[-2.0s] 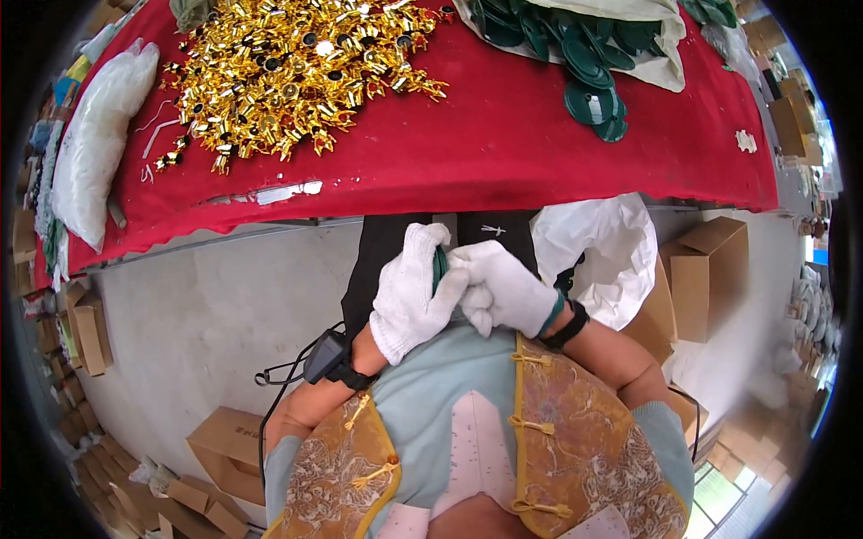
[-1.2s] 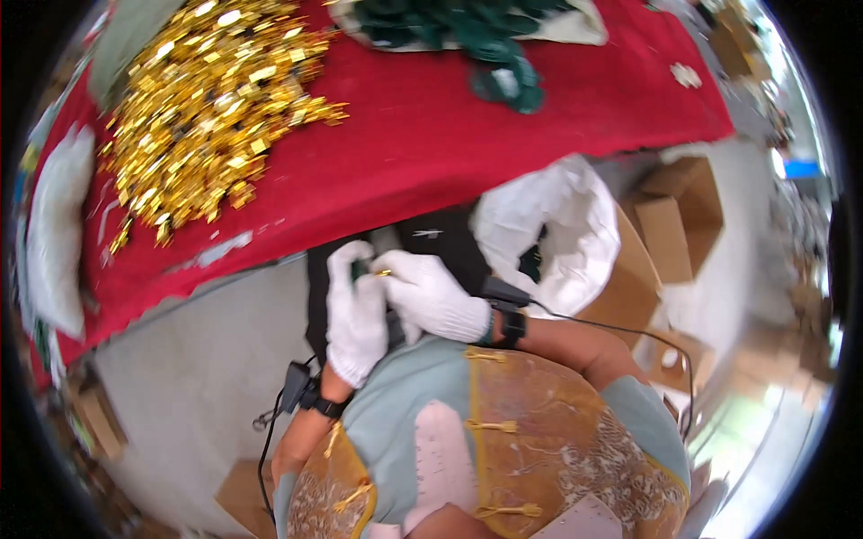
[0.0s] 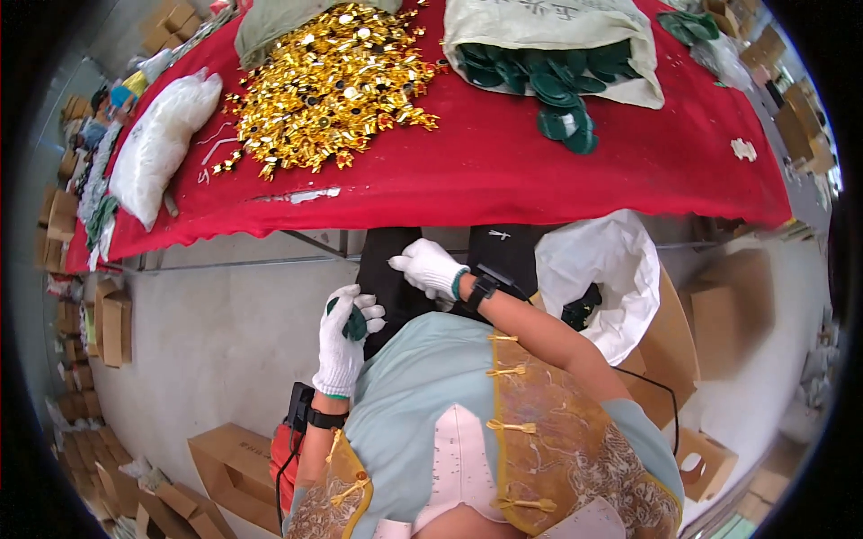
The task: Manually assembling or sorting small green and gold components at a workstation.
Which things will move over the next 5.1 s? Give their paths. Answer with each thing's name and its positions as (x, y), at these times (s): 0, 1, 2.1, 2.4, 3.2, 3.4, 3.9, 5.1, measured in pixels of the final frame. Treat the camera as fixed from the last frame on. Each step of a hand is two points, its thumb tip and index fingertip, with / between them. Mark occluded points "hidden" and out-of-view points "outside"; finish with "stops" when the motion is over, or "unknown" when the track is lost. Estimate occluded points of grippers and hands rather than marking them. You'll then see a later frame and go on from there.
green plastic disc: (349, 321) (391, 288) (418, 287) (407, 293) (365, 240) (367, 196) (401, 191) (401, 214)
small gold cap: (429, 121) (429, 121) (429, 121) (429, 121) (422, 121) (416, 152) (422, 190) (409, 211)
left hand: (344, 297)/(356, 290) (391, 265)/(406, 260) (423, 261)/(428, 261) (415, 265)/(417, 271) (325, 208)/(383, 200) (323, 178)/(382, 159) (363, 169)/(414, 157) (375, 184)/(425, 184)
right hand: (392, 261)/(412, 280) (471, 277)/(487, 241) (513, 289)/(523, 293) (503, 307)/(516, 312) (426, 137)/(435, 118) (420, 169)/(412, 154) (427, 211)/(423, 189) (409, 237)/(417, 201)

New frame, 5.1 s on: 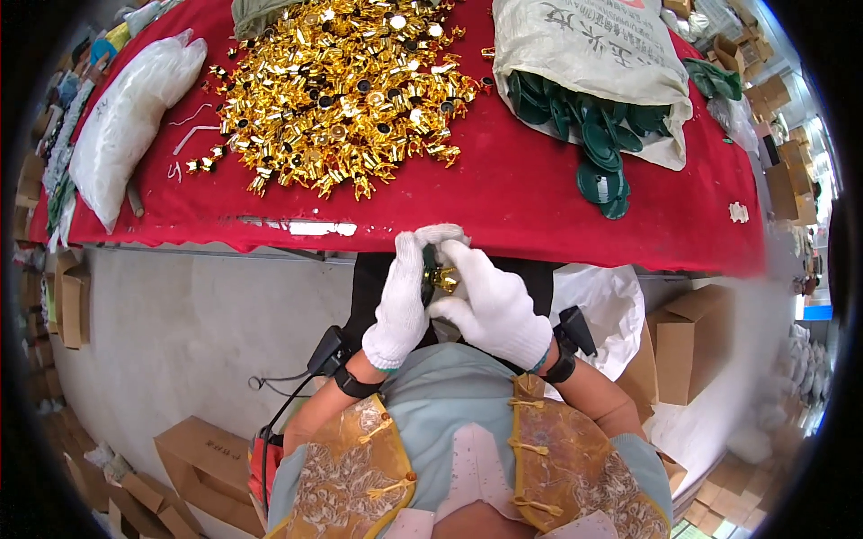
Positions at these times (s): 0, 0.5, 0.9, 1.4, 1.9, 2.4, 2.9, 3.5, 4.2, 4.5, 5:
green plastic disc: (429, 274) (430, 279) (432, 284) (432, 288) (433, 292) hidden hidden hidden hidden hidden hidden
small gold cap: (445, 279) (444, 291) (443, 299) (449, 301) (452, 299) hidden hidden hidden hidden hidden hidden
stack of green plastic discs: hidden hidden hidden hidden hidden hidden hidden hidden (569, 124) (514, 181) (470, 211)
left hand: (403, 236)/(456, 237) (466, 301)/(470, 268) (406, 262)/(454, 257) (409, 263)/(458, 256) (422, 265)/(461, 260) (472, 310)/(485, 279) (443, 235)/(454, 212) (420, 220)/(430, 207) (431, 225)/(434, 209) (470, 173)/(491, 152) (411, 185)/(470, 176)
right hand: (436, 300)/(446, 257) (450, 293)/(442, 311) (431, 312)/(436, 286) (439, 311)/(441, 285) (436, 313)/(437, 298) (461, 300)/(449, 308) (601, 278)/(612, 251) (427, 169)/(432, 126) (560, 140)/(569, 115) (533, 195)/(520, 153) (481, 240)/(496, 170)

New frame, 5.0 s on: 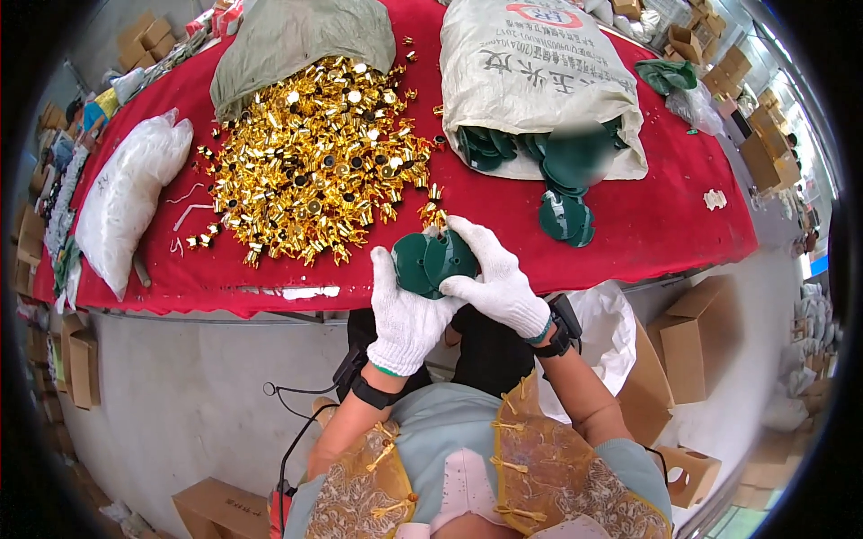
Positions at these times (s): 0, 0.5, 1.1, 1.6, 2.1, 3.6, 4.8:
stack of green plastic discs: (434, 261) (441, 273) (446, 273) (448, 273) (446, 271) (413, 306) (412, 326)
small gold cap: hidden hidden hidden hidden hidden (439, 225) (448, 317)
left hand: (379, 246)/(429, 230) (396, 256)/(430, 245) (388, 263)/(427, 248) (403, 268)/(433, 246) (398, 267)/(433, 252) (439, 328)/(422, 274) (456, 353)/(418, 289)
right hand: (449, 285)/(454, 220) (471, 269)/(464, 232) (475, 276)/(484, 231) (473, 265)/(479, 222) (478, 265)/(487, 222) (446, 292)/(438, 265) (451, 310)/(435, 305)

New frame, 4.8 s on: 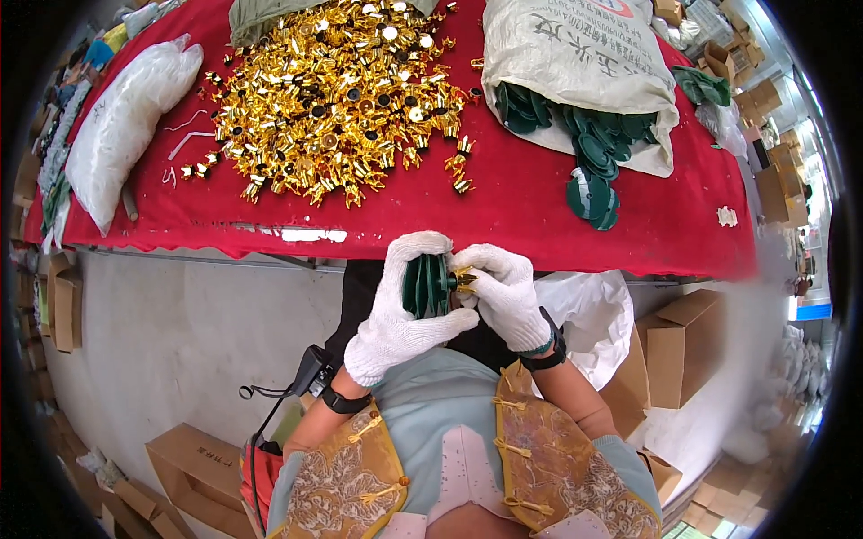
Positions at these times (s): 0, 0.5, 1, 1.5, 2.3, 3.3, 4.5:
stack of green plastic discs: (426, 286) (421, 294) (421, 308) (420, 306) (445, 312) (417, 296) (426, 298)
small gold cap: (464, 280) (453, 295) (453, 305) (450, 302) (474, 305) hidden hidden
small gold cap: (461, 185) (461, 185) (461, 185) (461, 185) (461, 185) (457, 187) (450, 289)
left hand: (470, 321)/(439, 246) (464, 320)/(435, 257) (457, 339)/(443, 272) (455, 342)/(434, 276) (475, 345)/(458, 284) (456, 335)/(427, 258) (466, 331)/(438, 262)
right hand: (466, 274)/(450, 265) (465, 286)/(449, 275) (449, 321)/(446, 291) (453, 312)/(457, 284) (471, 313)/(471, 297) (456, 193)/(466, 184) (462, 298)/(460, 292)

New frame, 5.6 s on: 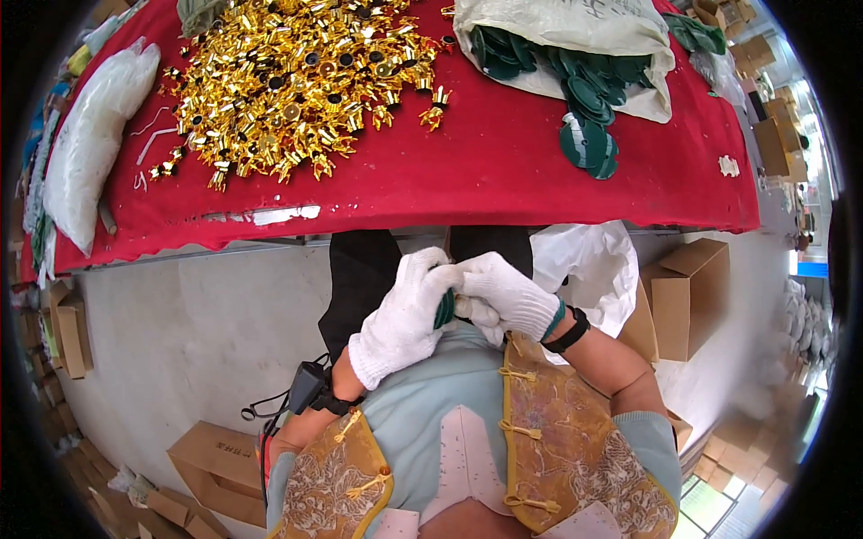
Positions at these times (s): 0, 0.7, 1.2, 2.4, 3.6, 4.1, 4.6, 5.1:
stack of green plastic discs: (444, 307) (446, 316) (420, 304) (417, 301) (445, 305) (422, 282) (402, 271) (420, 281)
small gold cap: hidden hidden (443, 301) (444, 295) (467, 295) hidden hidden hidden
small gold cap: (431, 117) (431, 117) (431, 117) (431, 117) (431, 117) (431, 117) (456, 248) (452, 273)
left hand: (446, 319)/(455, 272) (441, 320)/(458, 284) (456, 341)/(437, 269) (458, 336)/(432, 268) (469, 332)/(463, 272) (454, 306)/(438, 254) (453, 310)/(414, 229) (468, 313)/(439, 241)
right hand: (451, 273)/(458, 301) (442, 285)/(450, 307) (440, 314)/(441, 295) (439, 308)/(440, 283) (476, 289)/(473, 297) (464, 168)/(475, 138) (460, 232)/(443, 232) (454, 267)/(439, 261)

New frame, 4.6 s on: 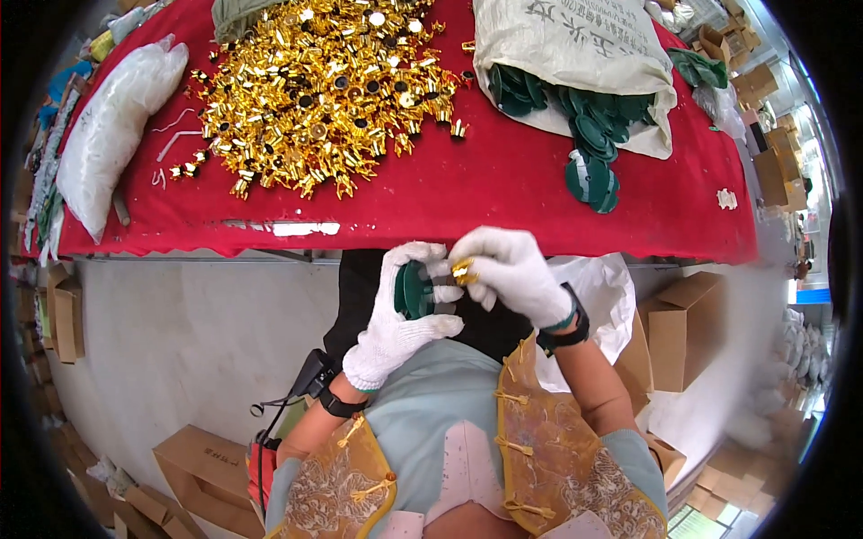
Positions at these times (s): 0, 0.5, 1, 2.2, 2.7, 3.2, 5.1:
stack of green plastic discs: (413, 291) (429, 301) (433, 304) (434, 309) (422, 290) hidden (456, 286)
small gold cap: (464, 272) (459, 295) (454, 300) hidden hidden (423, 301) hidden
left hand: (458, 330)/(426, 253) (473, 333)/(449, 265) (470, 332)/(447, 270) (457, 311)/(433, 281) (443, 291)/(430, 273) (408, 265)/(415, 263) (484, 295)/(466, 264)
right hand: (469, 258)/(452, 257) (460, 291)/(447, 285) (459, 295)/(444, 287) (435, 289)/(442, 309) (431, 293)/(426, 289) (422, 300)/(414, 283) (452, 293)/(445, 294)

